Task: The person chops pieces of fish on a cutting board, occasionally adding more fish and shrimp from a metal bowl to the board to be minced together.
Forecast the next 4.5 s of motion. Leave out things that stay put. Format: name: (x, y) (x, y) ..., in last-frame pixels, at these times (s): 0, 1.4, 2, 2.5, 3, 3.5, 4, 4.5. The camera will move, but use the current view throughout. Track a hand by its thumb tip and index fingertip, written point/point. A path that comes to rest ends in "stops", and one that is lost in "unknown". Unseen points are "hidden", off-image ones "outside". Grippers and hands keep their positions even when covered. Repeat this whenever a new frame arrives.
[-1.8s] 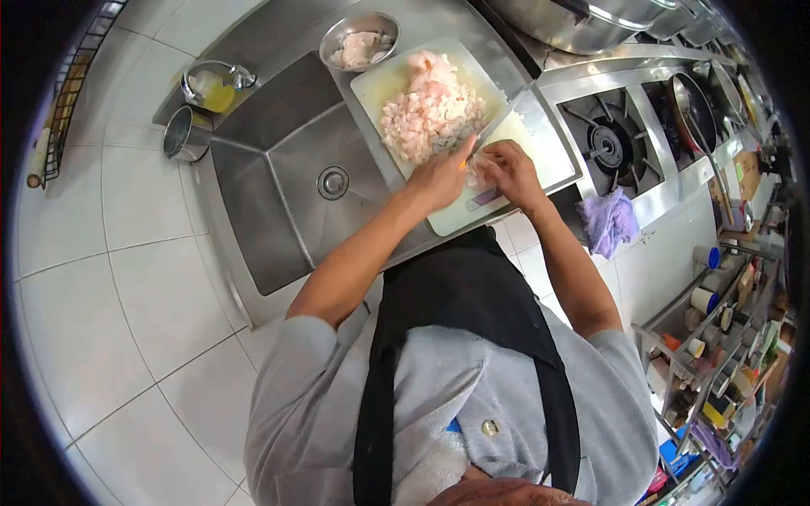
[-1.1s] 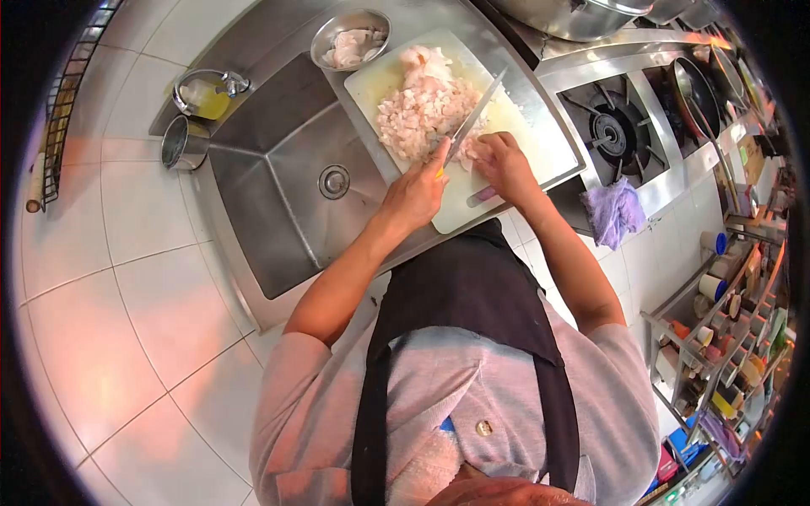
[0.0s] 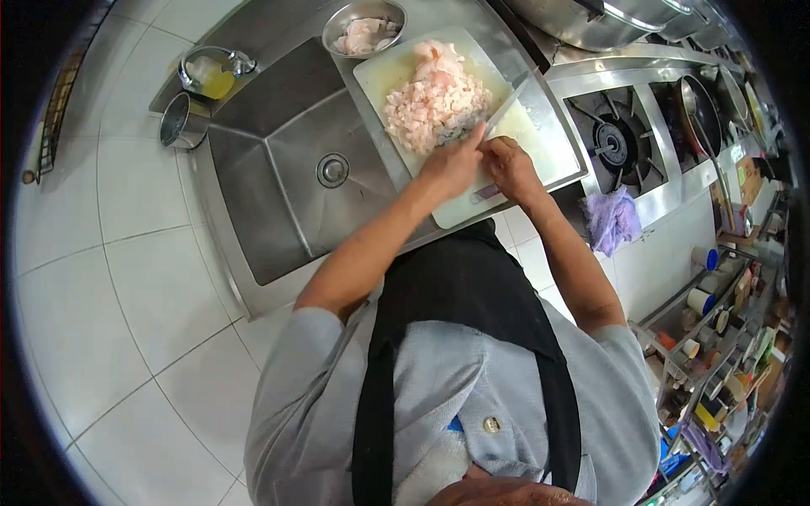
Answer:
orange-handled kitchen knife: (489, 124) (485, 164) (505, 138) (498, 160) (485, 155) (455, 143) (464, 130) (462, 133)
large raw fish fillet: (437, 59) (437, 59) (437, 59) (437, 59) (437, 59) (425, 62) (462, 36) (499, 145)
small raw fish piece: (486, 159) (490, 172) (495, 175) (497, 173) hidden hidden hidden hidden
left hand: (477, 158)/(479, 124) (465, 204)/(468, 167) (486, 167)/(493, 131) (475, 195)/(482, 161) (460, 189)/(473, 153) (448, 169)/(450, 134) (451, 168)/(451, 134) (437, 178)/(445, 135)
right hand: (484, 161)/(483, 149) (494, 174)/(495, 165) (498, 177)/(496, 169) (503, 178)/(500, 172) (532, 127)/(532, 118) (418, 79)/(427, 38) (449, 50)/(456, 14) (506, 157)/(513, 130)

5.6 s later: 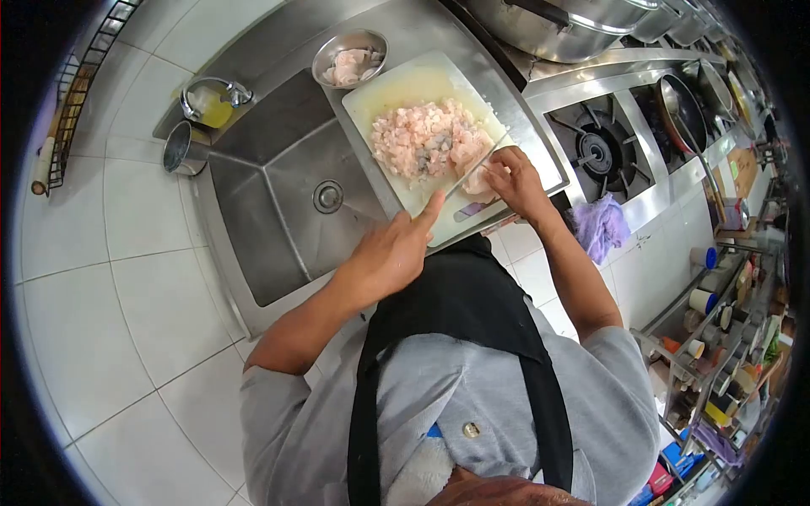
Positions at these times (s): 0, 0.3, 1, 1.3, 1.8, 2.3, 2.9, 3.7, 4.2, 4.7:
orange-handled kitchen knife: (458, 182) (462, 181) (462, 162) (404, 148) (356, 159) (402, 152) (394, 158) (447, 175) (462, 158) (463, 171)
large raw fish fillet: (480, 180) (479, 184) (503, 167) (475, 97) (404, 91) stops
raw fish slice: hidden hidden hidden (439, 159) (439, 159) (439, 159) (452, 172) (463, 181) (471, 176) (473, 181)
left hand: (424, 240)/(433, 197) (440, 225)/(451, 185) (444, 195)/(445, 158) (399, 190)/(386, 154) (363, 200)/(343, 169) (399, 195)/(386, 160) (391, 206)/(379, 174) (421, 228)/(423, 191) (438, 201)/(442, 167) (441, 217)/(447, 181)
right hand: (489, 175)/(492, 160) (489, 174)/(493, 160) (498, 166)/(507, 152) (475, 76)/(466, 71) (424, 103)/(440, 62) (481, 162)/(489, 139) (457, 173)/(470, 148) (473, 176)/(475, 156) (477, 178)/(478, 153) (479, 185)/(480, 163)

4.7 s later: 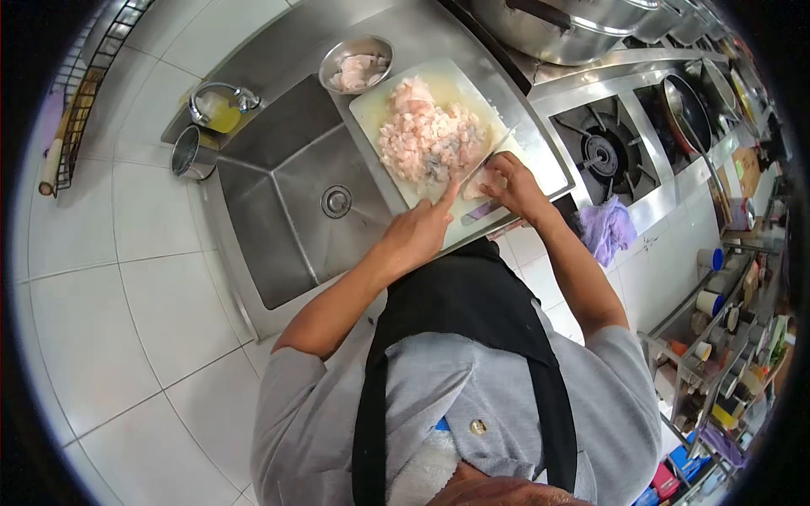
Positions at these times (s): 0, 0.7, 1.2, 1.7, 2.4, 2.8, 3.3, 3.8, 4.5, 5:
orange-handled kitchen knife: (470, 175) (480, 177) (489, 176) (442, 162) (438, 151) (440, 150) (435, 167) (445, 163) (460, 149) (454, 159)
raw fish slice: (480, 185) (485, 187) (483, 186) (469, 177) (454, 163) (445, 163) (438, 167) (450, 171) (451, 178) (459, 179)
left hand: (449, 221)/(454, 185) (457, 215)/(466, 179) (478, 202)/(487, 168) (431, 198)/(427, 162) (428, 183)/(423, 151) (431, 182)/(425, 152) (415, 219)/(420, 179) (427, 212)/(432, 176) (442, 187)/(446, 151) (433, 201)/(440, 162)
right hand: (485, 188)/(486, 167) (494, 194)/(495, 177) (492, 194)/(493, 184) (478, 206)/(471, 152) (458, 188)/(461, 143) (450, 180)/(468, 143) (451, 173)/(452, 160) (459, 179)/(460, 162) (469, 180)/(467, 157) (472, 180)/(469, 160)

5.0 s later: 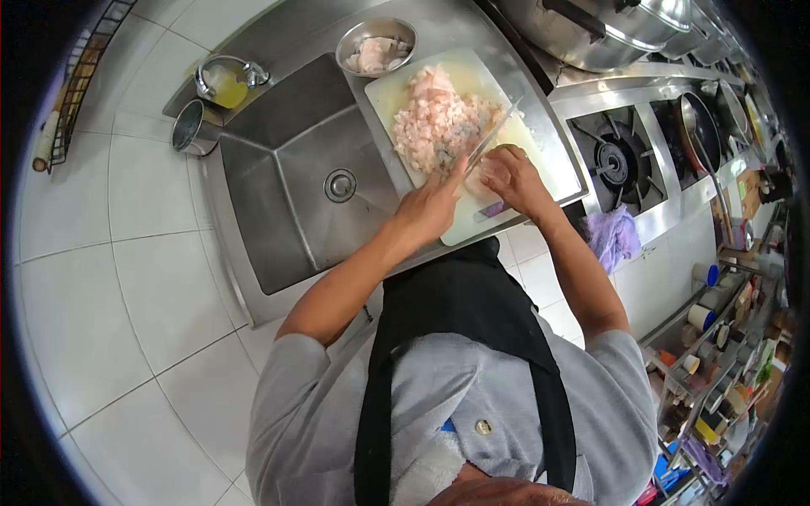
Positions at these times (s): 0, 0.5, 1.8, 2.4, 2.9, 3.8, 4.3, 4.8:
orange-handled kitchen knife: (475, 154) (472, 175) (477, 165) (478, 151) (461, 156) (467, 156) (455, 152) (494, 141)
left hand: (450, 196)/(460, 156) (448, 227)/(454, 185) (452, 219)/(457, 176) (463, 194)/(464, 152) (449, 204)/(444, 160) (454, 187)/(452, 150) (444, 195)/(438, 156) (478, 173)/(480, 141)
right hand: (489, 177)/(488, 156) (492, 180)/(490, 163) (495, 177)/(498, 154) (489, 183)/(492, 159) (493, 165)/(493, 149) (524, 138)/(524, 124) (502, 142)/(500, 127) (502, 166)/(503, 152)

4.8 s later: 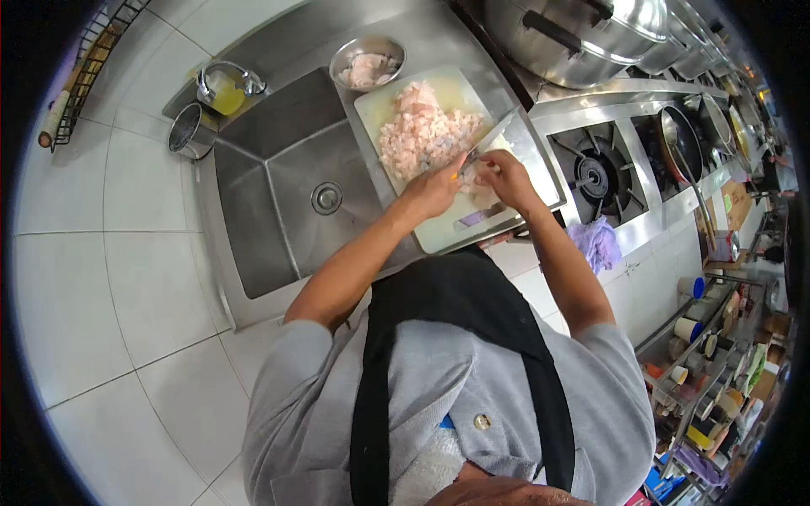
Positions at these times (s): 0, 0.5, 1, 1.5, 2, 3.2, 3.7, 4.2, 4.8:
orange-handled kitchen knife: (473, 152) (478, 166) (480, 164) (477, 167) (480, 165) (481, 166) (418, 133) (369, 147) (367, 174)
large raw fish fillet: (416, 99) (416, 99) (416, 99) (416, 99) (416, 99) (416, 99) (416, 99) (416, 99) (433, 74)
left hand: (458, 182)/(461, 153) (460, 202)/(465, 169) (464, 194)/(470, 161) (461, 198)/(465, 165) (461, 200)/(468, 162) (461, 198)/(472, 164) (413, 168)/(403, 127) (373, 189)/(352, 150) (362, 223)/(351, 183)
right hand: (482, 176)/(483, 163) (478, 191)/(477, 178) (481, 207)/(479, 184) (478, 192)/(476, 180) (486, 190)/(484, 178) (488, 201)/(487, 197) (495, 128)/(490, 113) (446, 116)/(441, 97) (423, 71)/(431, 61)

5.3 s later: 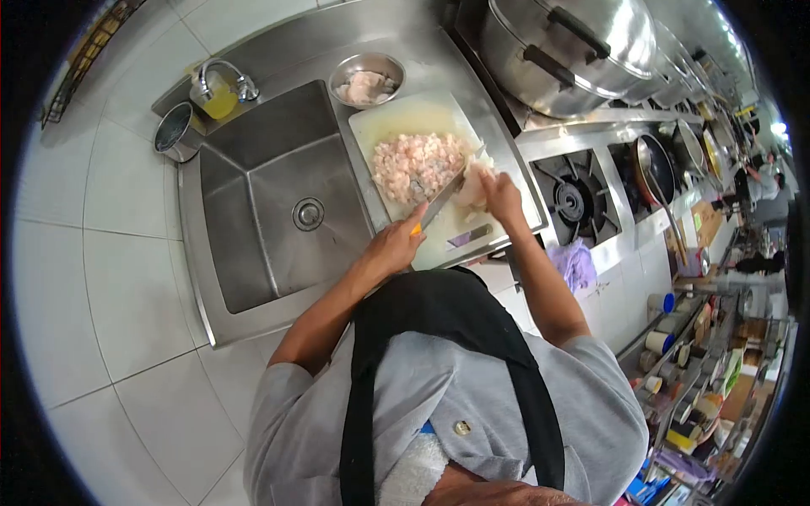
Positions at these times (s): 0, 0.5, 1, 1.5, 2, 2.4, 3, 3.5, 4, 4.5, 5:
orange-handled kitchen knife: (433, 209) (456, 205) (478, 186) (454, 209) (402, 194) (406, 197) (456, 205) (468, 188) (470, 190) (446, 190) (441, 178)
large raw fish fillet: (476, 182) (481, 203) (481, 206) (490, 196) (443, 138) (430, 129) stops
raw fish slice: hidden hidden hidden hidden (471, 187) (467, 199) (478, 200) (481, 202) (487, 203) (472, 199) (462, 190)
left hand: (422, 236)/(421, 203) (429, 248)/(436, 209) (460, 217)/(465, 185) (440, 236)/(443, 202) (395, 236)/(385, 193) (398, 235)/(388, 195) (431, 245)/(440, 211) (451, 211)/(456, 181) (447, 227)/(453, 196) (432, 213)/(433, 181) (425, 208)/(425, 177)
right hand: (480, 173)/(493, 187) (491, 199)/(494, 181) (486, 201)/(487, 185) (494, 192)/(510, 186) (439, 127)/(445, 120) (475, 204)/(465, 191) (476, 199)/(479, 191) (476, 200)/(477, 192) (480, 205)/(481, 199) (465, 218)/(466, 179) (452, 212)/(457, 177)

